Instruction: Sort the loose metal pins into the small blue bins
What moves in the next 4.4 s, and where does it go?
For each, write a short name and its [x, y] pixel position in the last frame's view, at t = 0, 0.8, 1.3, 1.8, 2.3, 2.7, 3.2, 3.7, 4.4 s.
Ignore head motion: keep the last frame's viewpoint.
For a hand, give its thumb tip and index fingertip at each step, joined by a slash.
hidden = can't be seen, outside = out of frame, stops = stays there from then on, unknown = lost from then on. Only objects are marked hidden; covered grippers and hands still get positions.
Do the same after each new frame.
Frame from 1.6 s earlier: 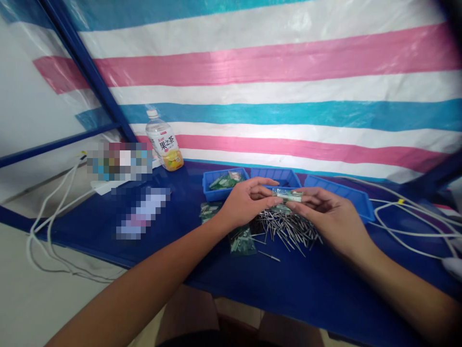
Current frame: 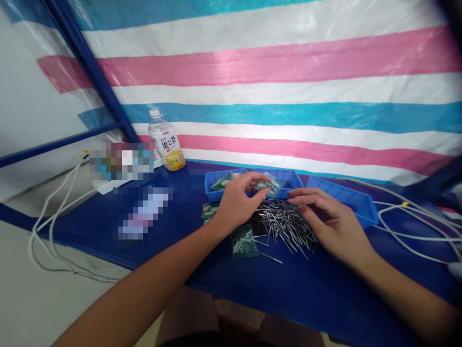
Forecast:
small green plastic bag of parts: [267, 186] [238, 179] [234, 180] [228, 181] stops
left hand: [270, 190]/[270, 183] [242, 181]/[243, 181] [257, 184]/[262, 184] [260, 187]/[266, 187] [265, 192]/[270, 192] [266, 193]/[270, 195] [272, 201]/[278, 195] [274, 203]/[279, 201] [278, 206]/[282, 201]
right hand: [301, 206]/[290, 206] [305, 215]/[294, 208] [288, 252]/[279, 254] [255, 227]/[247, 223] [261, 215]/[258, 217] [255, 222]/[252, 222] [286, 206]/[283, 204] [286, 205]/[284, 204] [286, 208]/[281, 193]

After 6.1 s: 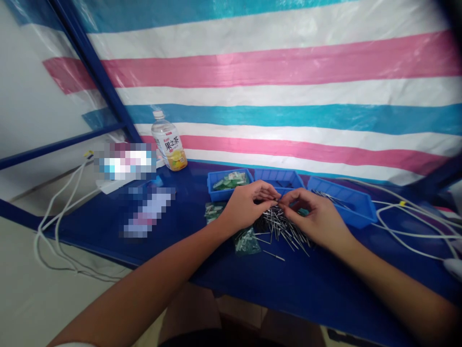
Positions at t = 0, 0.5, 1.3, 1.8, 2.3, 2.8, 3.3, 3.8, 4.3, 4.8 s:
thin metal pin: hidden hidden hidden hidden hidden hidden hidden [273, 210] [282, 197] [280, 195]
left hand: [276, 204]/[278, 198] [281, 206]/[277, 195] [277, 202]/[280, 196] [274, 204]/[274, 199] [272, 194]/[272, 181] [264, 187]/[267, 176] [266, 189]/[269, 180] [268, 190]/[271, 182] [280, 204]/[279, 192] [277, 202]/[281, 189]
right hand: [283, 208]/[283, 207] [282, 209]/[286, 204] [284, 205]/[279, 201] [283, 205]/[278, 202] [287, 202]/[284, 203] [290, 200]/[286, 199] [278, 215]/[273, 215] [281, 215]/[277, 216] [287, 199]/[290, 191] [287, 199]/[287, 189]

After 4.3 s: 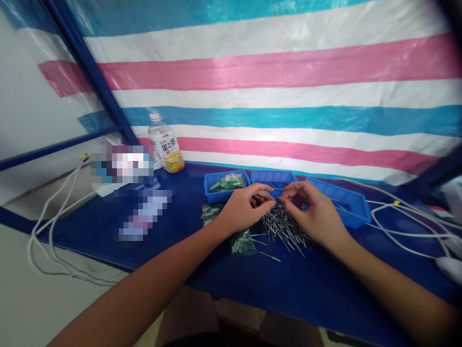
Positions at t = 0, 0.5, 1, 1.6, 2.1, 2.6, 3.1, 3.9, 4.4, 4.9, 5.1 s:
thin metal pin: [278, 199] [276, 197] [277, 200] [277, 198] [274, 195] [276, 203] [278, 198] [266, 194] [276, 194] hidden hidden
left hand: [275, 205]/[275, 194] [273, 203]/[277, 190] [277, 203]/[277, 194] [274, 202]/[282, 197] [274, 202]/[267, 194] [275, 205]/[274, 197] [274, 203]/[280, 197] [270, 200]/[260, 189] [274, 201]/[267, 184] [265, 191]/[264, 181] [265, 191]/[265, 181]
right hand: [283, 200]/[285, 192] [282, 201]/[283, 190] [280, 208]/[280, 202] [282, 204]/[281, 203] [282, 202]/[280, 198] [280, 209]/[278, 207] [283, 203]/[280, 202] [279, 205]/[275, 196] [286, 200]/[283, 201] [307, 191]/[305, 189] [290, 209]/[290, 205]

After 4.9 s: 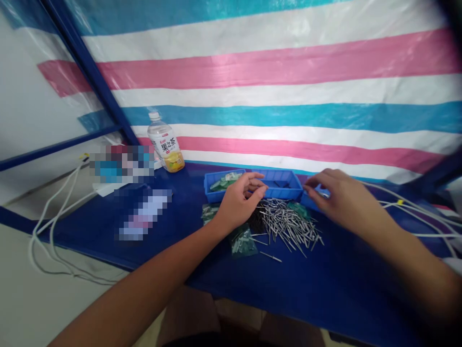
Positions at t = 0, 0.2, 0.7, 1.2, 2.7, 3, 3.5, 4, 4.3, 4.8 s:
small green plastic bag of parts: [299, 209] [299, 209] [298, 195] [279, 200] [276, 198] [276, 198] [279, 195] [279, 195] [277, 197] [275, 192]
left hand: [265, 190]/[265, 180] [265, 190]/[265, 181] [276, 200]/[276, 186] [279, 207]/[275, 187] [277, 205]/[274, 188] [277, 204]/[272, 187] [277, 203]/[270, 184] [276, 204]/[272, 188] [273, 202]/[273, 194] [265, 189]/[272, 190]
right hand: [309, 190]/[306, 189] [291, 209]/[291, 204] [304, 192]/[297, 185] [290, 197]/[290, 189] [280, 206]/[281, 192] [279, 208]/[280, 194] [282, 203]/[284, 191] [282, 202]/[286, 192] [286, 201]/[283, 196] [285, 202]/[279, 201]

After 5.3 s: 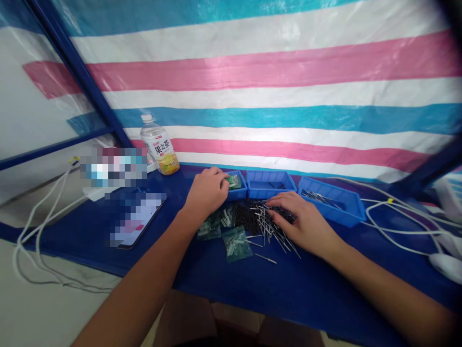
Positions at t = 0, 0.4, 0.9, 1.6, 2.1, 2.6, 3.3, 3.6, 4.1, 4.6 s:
small green plastic bag of parts: [232, 180] [229, 181] [222, 182] stops
thin metal pin: hidden hidden hidden [263, 198] [270, 201] [265, 201] [270, 204] [274, 208] [272, 201] [270, 202]
left hand: [224, 180]/[231, 179] [249, 187]/[253, 185] [264, 198]/[269, 199] [263, 197]/[270, 189] [266, 205]/[270, 191] [266, 194]/[260, 183] [270, 206]/[267, 189] [274, 211]/[272, 190] [272, 207]/[278, 200] [269, 207]/[262, 204]
right hand: [272, 214]/[265, 210] [269, 218]/[260, 219] [271, 217]/[258, 215] [273, 213]/[261, 209] [278, 206]/[271, 199] [272, 210]/[269, 208] [278, 209]/[275, 207] [277, 214]/[277, 209] [280, 206]/[277, 204] [278, 205]/[274, 193]

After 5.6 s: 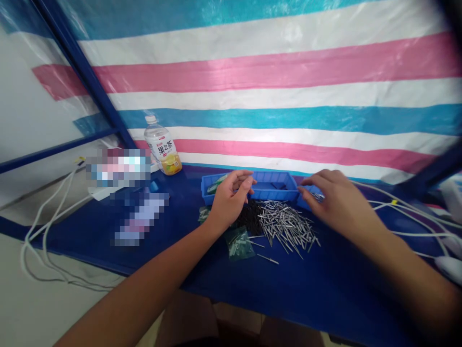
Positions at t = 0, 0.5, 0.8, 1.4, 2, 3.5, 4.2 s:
small green plastic bag of parts: [239, 242] [239, 242] [237, 242] [266, 198] [271, 193] [271, 192] [253, 183]
left hand: [253, 181]/[255, 176] [253, 180]/[254, 175] [254, 181]/[255, 176] [277, 208]/[273, 192] [272, 204]/[268, 188] [271, 200]/[269, 186] [256, 186]/[254, 176]
right hand: [302, 193]/[299, 189] [250, 271]/[238, 256] [249, 260]/[241, 261] [284, 198]/[287, 192] [277, 204]/[279, 195] [278, 205]/[279, 193] [285, 200]/[276, 198]

